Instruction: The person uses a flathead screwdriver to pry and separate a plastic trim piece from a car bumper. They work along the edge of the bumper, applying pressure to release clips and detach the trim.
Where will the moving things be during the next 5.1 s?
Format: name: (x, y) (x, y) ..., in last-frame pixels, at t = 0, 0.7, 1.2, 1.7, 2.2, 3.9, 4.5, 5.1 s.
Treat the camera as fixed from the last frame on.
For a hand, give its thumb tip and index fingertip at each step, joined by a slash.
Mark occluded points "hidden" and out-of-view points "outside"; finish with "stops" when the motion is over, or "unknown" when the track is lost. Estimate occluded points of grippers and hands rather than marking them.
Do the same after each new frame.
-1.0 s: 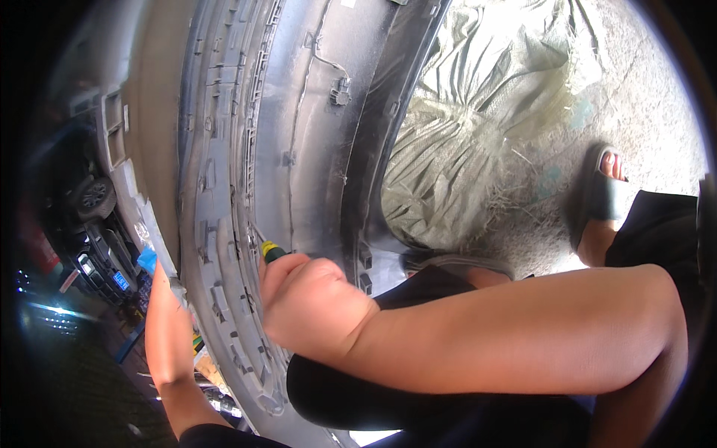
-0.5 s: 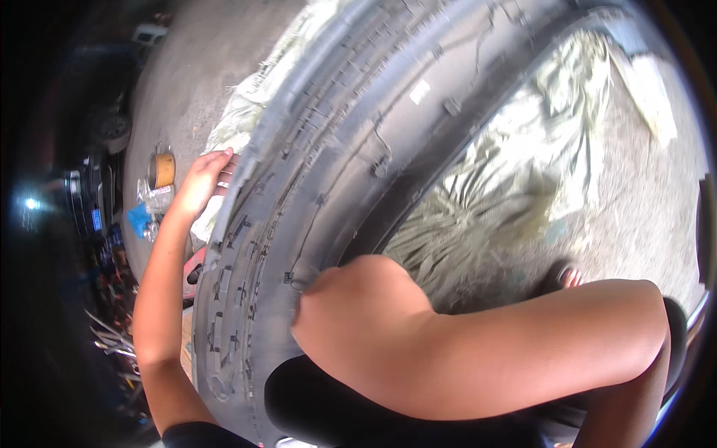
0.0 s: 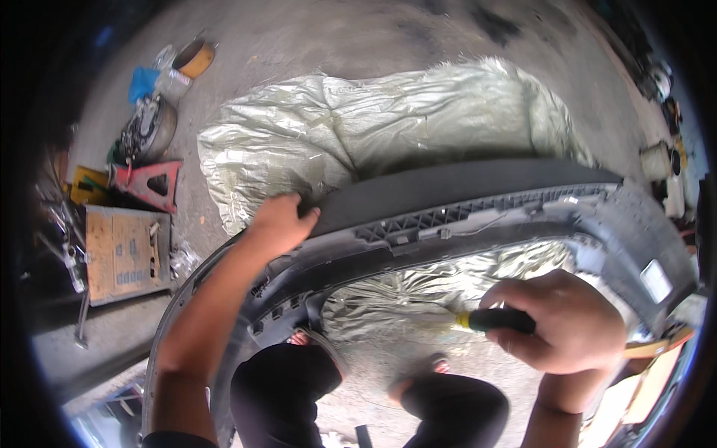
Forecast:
black plastic car bumper: (437, 213) (424, 264) (435, 293) (431, 299) (426, 297) (352, 349) (338, 345) (349, 352)
green and yellow flathead screwdriver: (470, 320) (376, 150) (377, 190) (341, 226) (330, 238) (162, 357) (196, 339) (189, 351)
left hand: (314, 211)/(294, 210) (374, 327)/(334, 302) (408, 375)/(369, 359) (415, 378)/(378, 366) (413, 376)/(378, 360) (440, 282)/(416, 258) (429, 332)/(410, 310) (435, 347)/(417, 323)
right hand: (497, 330)/(494, 305) (377, 115)/(395, 112) (367, 152)/(376, 137) (312, 204)/(318, 188) (295, 220)/(300, 214) (152, 340)/(146, 323) (187, 321)/(181, 305) (182, 334)/(175, 318)

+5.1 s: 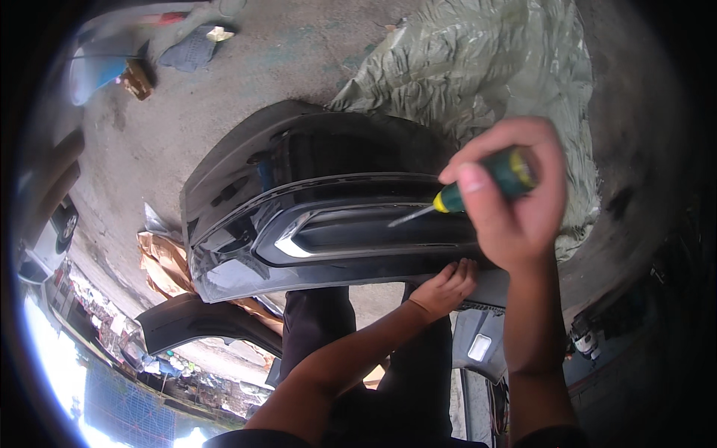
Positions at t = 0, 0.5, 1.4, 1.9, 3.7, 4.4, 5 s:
black plastic car bumper: (392, 207) (471, 195) (492, 181) (485, 138) (490, 143) (479, 122) (479, 122)
green and yellow flathead screwdriver: (450, 199) (576, 209) hidden hidden hidden hidden hidden
left hand: (463, 290)/(472, 269) (494, 253)/(499, 225) (535, 159)/(532, 137) (372, 231)/(377, 220) (387, 298)/(384, 287) (417, 190)/(420, 175) (369, 148)/(378, 138)
right hand: (468, 171)/(484, 142) (610, 226)/(606, 219) (507, 250)/(536, 228) (519, 232)/(540, 216) (545, 206)/(550, 212) (458, 250)/(473, 240) (366, 221)/(367, 218)

